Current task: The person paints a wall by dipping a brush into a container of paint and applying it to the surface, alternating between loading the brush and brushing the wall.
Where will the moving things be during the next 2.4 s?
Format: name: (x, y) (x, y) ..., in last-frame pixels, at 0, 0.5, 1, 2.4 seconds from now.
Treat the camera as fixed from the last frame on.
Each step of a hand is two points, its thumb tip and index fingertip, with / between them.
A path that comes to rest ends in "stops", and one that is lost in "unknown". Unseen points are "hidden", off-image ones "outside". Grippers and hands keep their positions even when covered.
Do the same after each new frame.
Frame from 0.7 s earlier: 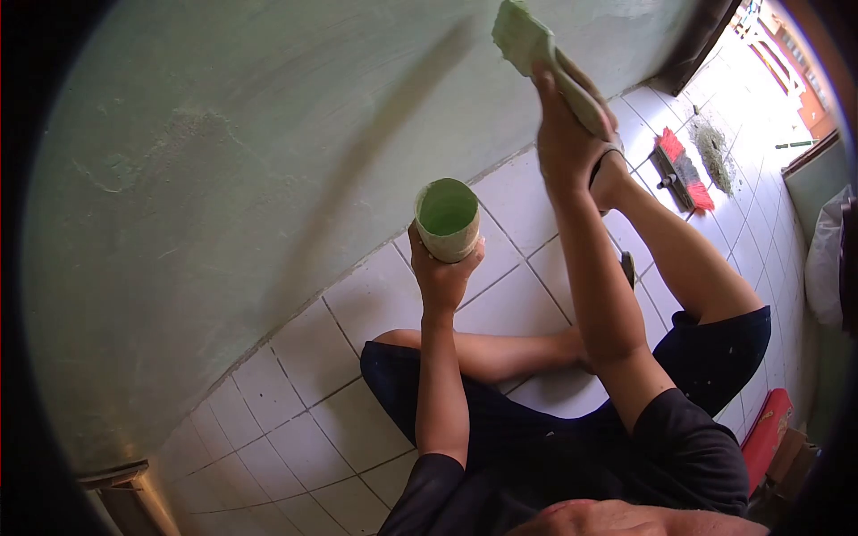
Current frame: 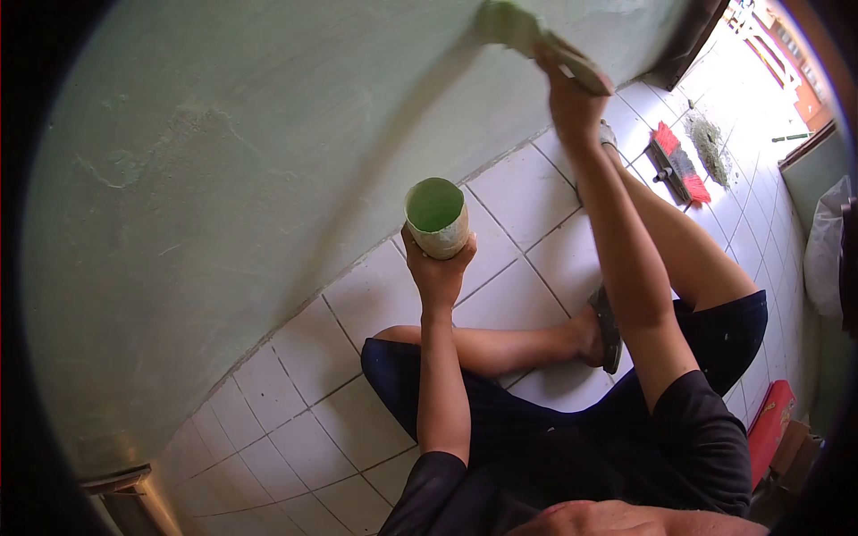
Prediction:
paintbrush with green-coated bristles: (543, 44) (328, 152) (553, 57) (282, 171)
plastic cup of green paint: (437, 217) (448, 209) (411, 227) (379, 261)
left hand: (475, 236)/(426, 211) (466, 242)/(427, 215) (453, 243)/(398, 223) (419, 267)/(363, 260)
right hand: (539, 53)/(542, 42) (329, 165)/(319, 141) (542, 59)/(551, 48) (289, 179)/(278, 169)

